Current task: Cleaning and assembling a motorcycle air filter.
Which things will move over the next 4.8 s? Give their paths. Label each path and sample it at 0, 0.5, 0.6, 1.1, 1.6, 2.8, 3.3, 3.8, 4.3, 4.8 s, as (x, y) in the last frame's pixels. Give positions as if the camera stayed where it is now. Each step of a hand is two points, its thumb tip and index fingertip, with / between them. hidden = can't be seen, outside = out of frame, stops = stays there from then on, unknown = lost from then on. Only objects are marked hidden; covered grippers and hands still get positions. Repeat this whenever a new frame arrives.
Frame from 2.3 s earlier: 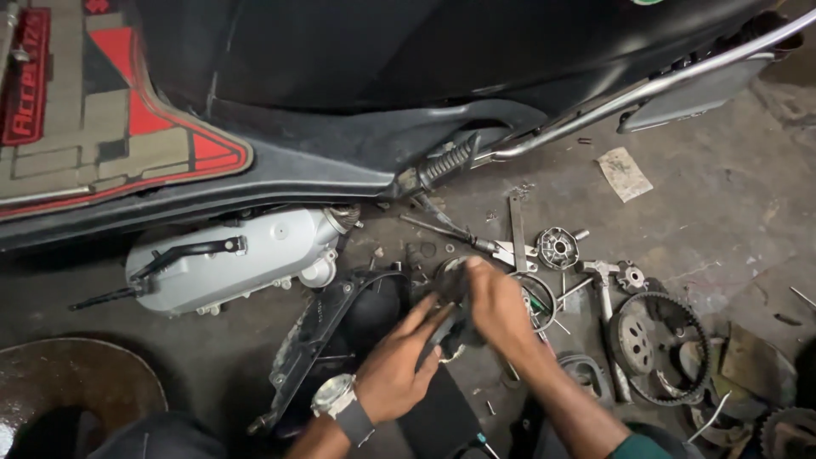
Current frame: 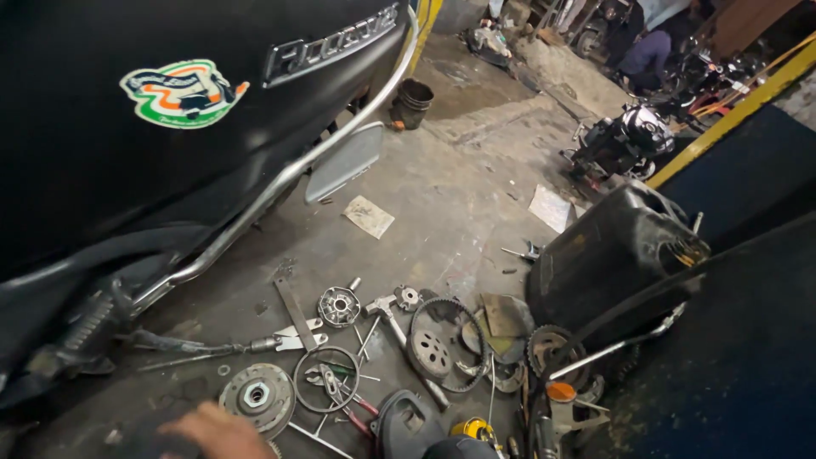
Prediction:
black air filter with green pleats: (143, 444) outside outside outside outside outside outside outside outside outside
dark cleaning rag: (172, 440) outside outside (216, 450) (157, 447) (170, 433) outside outside outside outside
left hand: outside/(170, 441) outside outside outside outside outside/(104, 454) outside outside outside/(91, 458) outside/(13, 458)
right hand: outside outside (197, 456)/(188, 424) (221, 436)/(229, 395) outside/(168, 441) (178, 452)/(182, 407) outside outside outside outside

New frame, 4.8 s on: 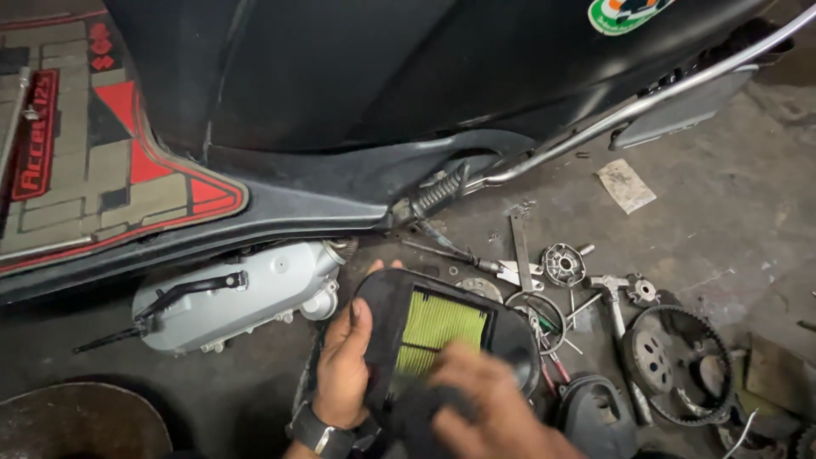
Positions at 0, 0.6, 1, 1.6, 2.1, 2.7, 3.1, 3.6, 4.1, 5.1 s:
black air filter with green pleats: (444, 342) (440, 382) (415, 350) (423, 354) (475, 290) (376, 276) (400, 284) (399, 276) (388, 262) (391, 264)
dark cleaning rag: (427, 414) (456, 313) (492, 310) (488, 308) (513, 330) (522, 325) (479, 293) (474, 293) (497, 267) (445, 313)
left hand: (361, 299)/(383, 264) (434, 345)/(442, 313) (372, 323)/(379, 284) (336, 298)/(359, 263) (409, 362)/(413, 319) (360, 354)/(344, 322) (397, 354)/(374, 317) (396, 343)/(381, 312) (372, 330)/(358, 300) (381, 334)/(366, 302)
right hand: (440, 421)/(428, 392) (441, 329)/(452, 305) (495, 303)/(505, 275) (472, 331)/(477, 296) (513, 301)/(489, 289) (561, 298)/(530, 318) (490, 289)/(495, 270) (478, 298)/(481, 283) (496, 297)/(492, 266) (429, 343)/(443, 310)

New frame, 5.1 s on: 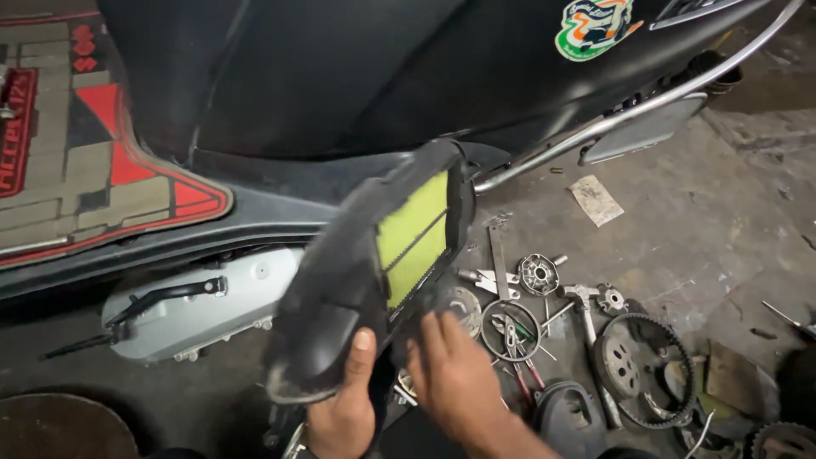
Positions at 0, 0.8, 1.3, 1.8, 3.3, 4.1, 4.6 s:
black air filter with green pleats: (376, 270) (374, 272) (395, 285) (404, 292) (392, 286) (404, 290) (402, 290)
dark cleaning rag: (427, 319) (439, 354) (422, 390) (445, 371) (402, 369) (422, 313) (423, 308)
left hand: (365, 338)/(350, 307) (339, 355)/(346, 322) (371, 363)/(365, 328) (387, 368)/(381, 299) (366, 362)/(350, 326) (379, 356)/(377, 312) (378, 356)/(379, 313)
right hand: (411, 348)/(425, 315) (422, 362)/(444, 330) (405, 388)/(399, 368) (418, 364)/(422, 352) (412, 387)/(408, 373) (435, 326)/(422, 303) (429, 325)/(421, 299)

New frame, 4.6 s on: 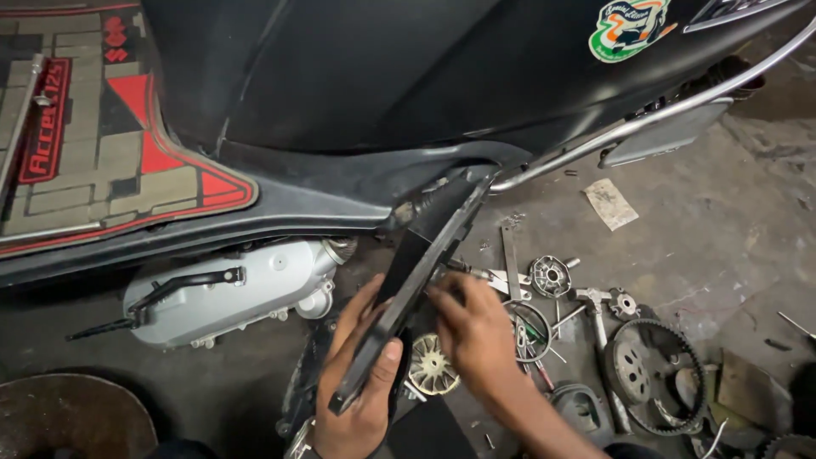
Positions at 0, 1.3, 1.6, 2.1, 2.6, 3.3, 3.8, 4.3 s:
black air filter with green pleats: (418, 280) (399, 279) (398, 276) (411, 285) (404, 286) (402, 287) (405, 281) (426, 281)
dark cleaning rag: (436, 300) (434, 299) (433, 300) (444, 295) (423, 325) (434, 296) (425, 321) (446, 354)
left hand: (394, 344)/(395, 302) (384, 332)/(373, 280) (382, 333)/(378, 295) (395, 341)/(394, 298) (384, 338)/(382, 297) (397, 347)/(382, 298) (403, 339)/(388, 286) (421, 347)/(394, 291)
right hand: (442, 316)/(434, 290) (441, 321)/(428, 298) (450, 309)/(441, 281) (458, 280)/(464, 229) (429, 322)/(432, 290) (415, 346)/(432, 292) (422, 347)/(428, 317) (428, 349)/(443, 330)

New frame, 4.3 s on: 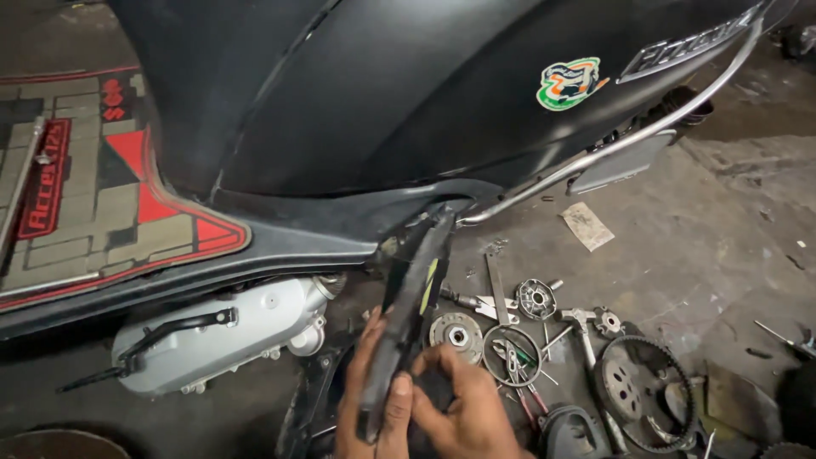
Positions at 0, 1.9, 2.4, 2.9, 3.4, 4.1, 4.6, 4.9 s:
black air filter with green pleats: (411, 312) hidden (406, 367) (411, 391) (423, 384) (425, 361) (417, 387) (421, 406)
dark cleaning rag: (433, 382) (428, 314) (416, 323) (422, 322) (446, 331) (450, 331) (422, 335) (428, 345)
right hand: (416, 378)/(429, 359) (432, 351)/(420, 330) (434, 360)/(428, 342) (440, 339)/(442, 311) (449, 313)/(452, 295) (448, 349)/(445, 324) (423, 370)/(420, 347) (427, 343)/(426, 330)

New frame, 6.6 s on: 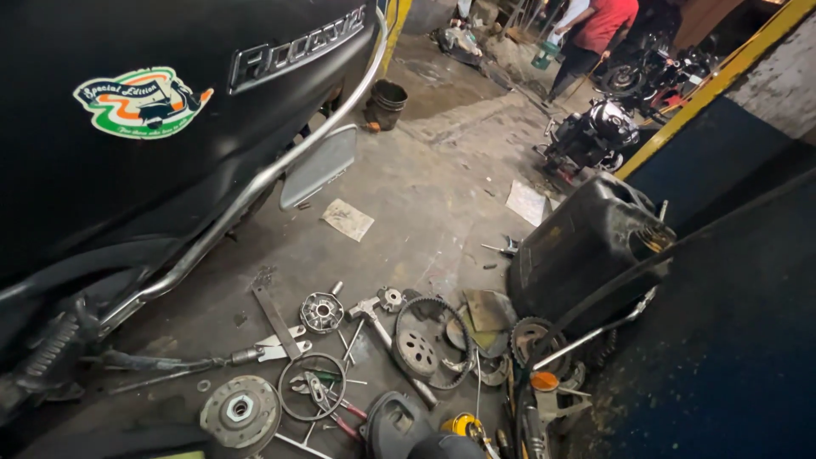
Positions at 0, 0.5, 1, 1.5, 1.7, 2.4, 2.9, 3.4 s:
dark cleaning rag: hidden hidden outside outside outside outside (314, 342) outside

